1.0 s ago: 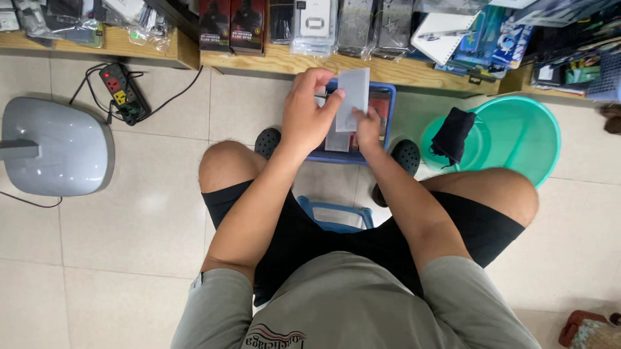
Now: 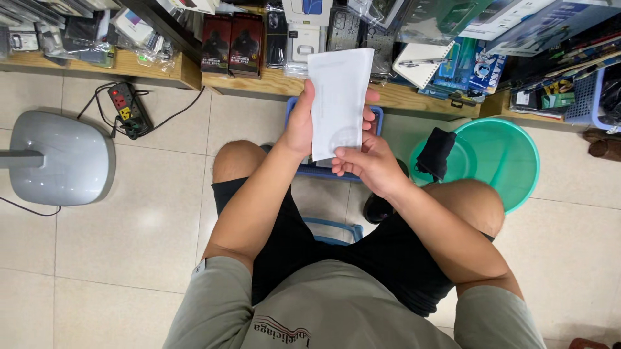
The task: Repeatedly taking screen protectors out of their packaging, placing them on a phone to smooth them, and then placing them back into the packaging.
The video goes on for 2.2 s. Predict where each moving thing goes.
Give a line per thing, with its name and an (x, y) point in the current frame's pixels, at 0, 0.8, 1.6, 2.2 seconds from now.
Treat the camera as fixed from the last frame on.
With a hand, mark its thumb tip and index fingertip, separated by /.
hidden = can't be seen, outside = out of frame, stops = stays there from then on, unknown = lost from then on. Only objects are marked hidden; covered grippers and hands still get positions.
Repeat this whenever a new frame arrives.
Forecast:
white paper sleeve: (339, 103) (330, 107) (365, 171) (364, 178)
black glass screen protector: hidden (326, 44) (390, 116) (433, 93)
left hand: (304, 76)/(373, 89) (296, 88)/(364, 104) (343, 136)/(401, 160) (357, 140)/(404, 165)
right hand: (337, 151)/(339, 148) (336, 152)/(334, 151) (419, 129)/(377, 87) (513, 57)/(473, 33)

